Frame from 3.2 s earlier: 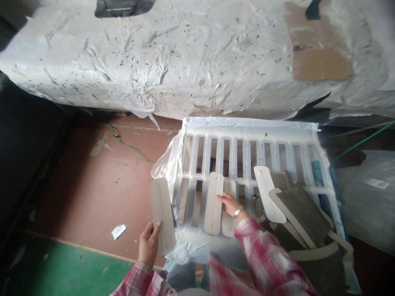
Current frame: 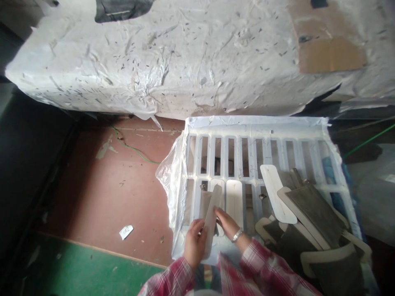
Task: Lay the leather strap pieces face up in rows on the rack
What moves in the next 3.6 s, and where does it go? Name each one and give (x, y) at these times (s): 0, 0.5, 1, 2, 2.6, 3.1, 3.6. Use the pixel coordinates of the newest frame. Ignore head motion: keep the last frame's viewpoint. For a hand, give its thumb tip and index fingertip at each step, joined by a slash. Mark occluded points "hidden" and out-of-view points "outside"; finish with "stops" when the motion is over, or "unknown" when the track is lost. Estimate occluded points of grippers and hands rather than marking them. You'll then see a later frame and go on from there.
white oblong leather strap piece: (212, 220) (205, 198) (200, 205) (202, 205) (202, 208) stops
white strap piece with olive fabric: (277, 194) (277, 194) (277, 194) (277, 194) (270, 184) (242, 201) (193, 203)
left hand: (205, 227)/(209, 224) (200, 201)/(201, 200) (196, 207)/(193, 214) (197, 207)/(194, 211) (200, 210)/(198, 215) (182, 204)/(186, 201) (186, 203)/(187, 202)

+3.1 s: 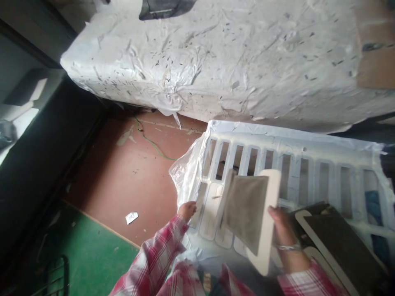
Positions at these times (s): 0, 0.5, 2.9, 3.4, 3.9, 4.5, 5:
white strap piece with olive fabric: (262, 220) (205, 208) (197, 204) stops
white strap piece with olive fabric: (339, 245) (339, 245) (339, 245) (339, 245) (367, 253) (371, 217) (222, 167)
left hand: (193, 206)/(196, 204) (197, 207)/(198, 205) (193, 204)/(191, 209) (195, 204)/(195, 200) (195, 206)/(205, 199) (213, 203)/(211, 194) (216, 171)/(216, 172)
right hand: (267, 203)/(255, 201) (202, 192)/(205, 194) (205, 201)/(207, 200) (209, 200)/(211, 201) (324, 244)/(320, 241) (358, 213)/(355, 217) (234, 146)/(237, 156)

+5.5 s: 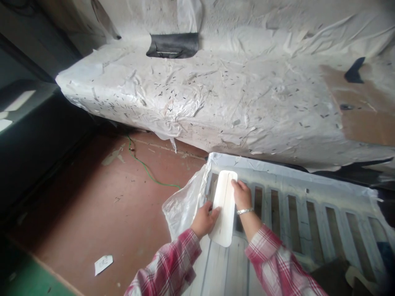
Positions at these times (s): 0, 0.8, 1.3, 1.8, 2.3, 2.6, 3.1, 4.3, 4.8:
white strap piece with olive fabric: (223, 208) (213, 195) stops
white strap piece with olive fabric: (333, 278) (333, 278) (333, 278) (333, 278) (333, 278) (333, 278) (333, 278) outside (362, 294)
left hand: (219, 209)/(216, 213) (208, 197)/(207, 201) (207, 197)/(205, 202) (208, 198)/(205, 202) (207, 197)/(205, 200) (207, 197)/(205, 200) (207, 198)/(203, 199) (208, 213)/(217, 192) (222, 212)/(222, 196)
right hand: (232, 181)/(235, 189) (219, 189)/(221, 195) (217, 190)/(220, 196) (218, 191)/(221, 197) (217, 190)/(220, 196) (215, 189)/(220, 197) (217, 190)/(220, 196) outside outside

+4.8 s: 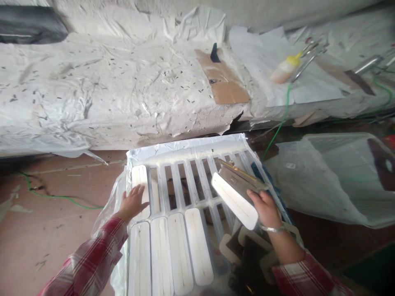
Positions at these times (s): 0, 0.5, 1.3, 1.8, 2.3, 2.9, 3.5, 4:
white strap piece with olive fabric: (235, 200) (159, 212) (152, 187) (156, 184) (156, 180) (152, 186) (154, 186) (156, 187)
left hand: (148, 201)/(145, 186) (153, 205)/(156, 201) (152, 181)/(151, 184) (156, 179)/(158, 180) (156, 189)/(157, 191) (140, 184)/(140, 173) (147, 186)/(144, 172) (148, 191)/(150, 175)
right hand: (249, 191)/(244, 190) (180, 216)/(178, 209) (148, 203)/(147, 205) (156, 204)/(154, 206) (158, 188)/(158, 191) (157, 191)/(159, 189) (160, 189)/(162, 191) (159, 194)/(161, 196)

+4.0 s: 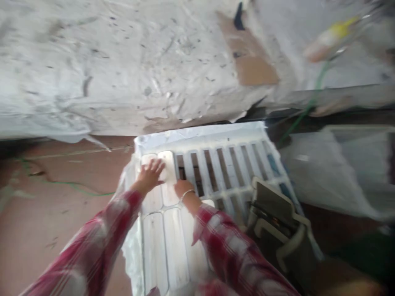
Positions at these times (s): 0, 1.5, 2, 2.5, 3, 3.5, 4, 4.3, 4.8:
white strap piece with olive fabric: hidden (255, 184) (213, 184) (198, 200) (173, 185) (192, 181) (193, 184) (187, 182) (192, 179)
left hand: (163, 181)/(165, 165) (227, 194)/(223, 187) (214, 193)/(216, 179) (197, 192)/(196, 185) (193, 197)/(192, 204) (182, 179)/(177, 175) (187, 182)/(187, 187) (183, 178)/(184, 183) (186, 174)/(187, 180)
right hand: (176, 185)/(178, 188) (270, 170)/(261, 170) (216, 155)/(215, 158) (206, 165)/(203, 163) (197, 206)/(193, 201) (194, 187)/(190, 187) (194, 186)/(191, 189) (194, 183)/(193, 191) (193, 175)/(195, 181)

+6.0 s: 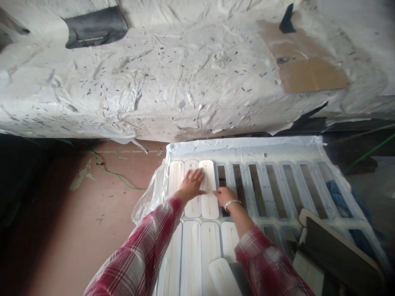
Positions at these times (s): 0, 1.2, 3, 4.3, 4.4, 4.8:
white strap piece with olive fabric: (208, 189) (215, 193) (212, 184) stops
white strap piece with olive fabric: (225, 278) (225, 278) hidden (225, 187) stops
left hand: (206, 192)/(204, 173) (207, 195)/(212, 169) (210, 208)/(214, 177) (219, 195)/(219, 201) (220, 194)/(219, 201) (218, 189)/(216, 182)
right hand: (212, 191)/(215, 197) (216, 211)/(221, 220) unknown

